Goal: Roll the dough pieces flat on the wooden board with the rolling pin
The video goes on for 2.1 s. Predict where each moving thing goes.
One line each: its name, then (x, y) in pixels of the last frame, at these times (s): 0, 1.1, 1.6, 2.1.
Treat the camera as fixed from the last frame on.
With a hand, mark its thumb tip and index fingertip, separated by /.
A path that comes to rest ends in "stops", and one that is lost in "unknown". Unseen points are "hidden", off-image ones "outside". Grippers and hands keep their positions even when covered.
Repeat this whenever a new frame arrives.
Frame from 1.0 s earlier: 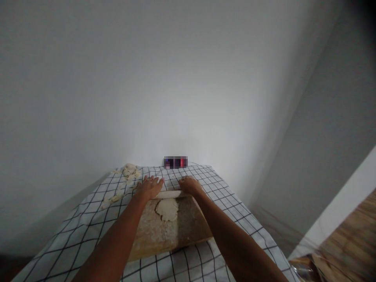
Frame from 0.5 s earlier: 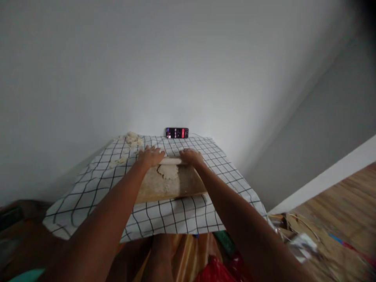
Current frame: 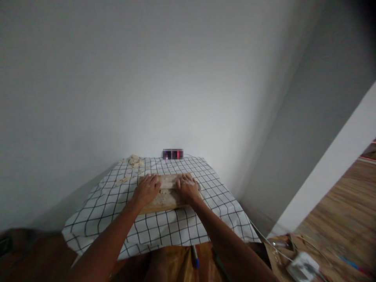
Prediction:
pale wooden rolling pin: (169, 185) (167, 176) (167, 183) (167, 187)
right hand: (178, 181)/(178, 181) (175, 169)/(177, 170) (177, 179)/(177, 180) (177, 183)/(176, 183)

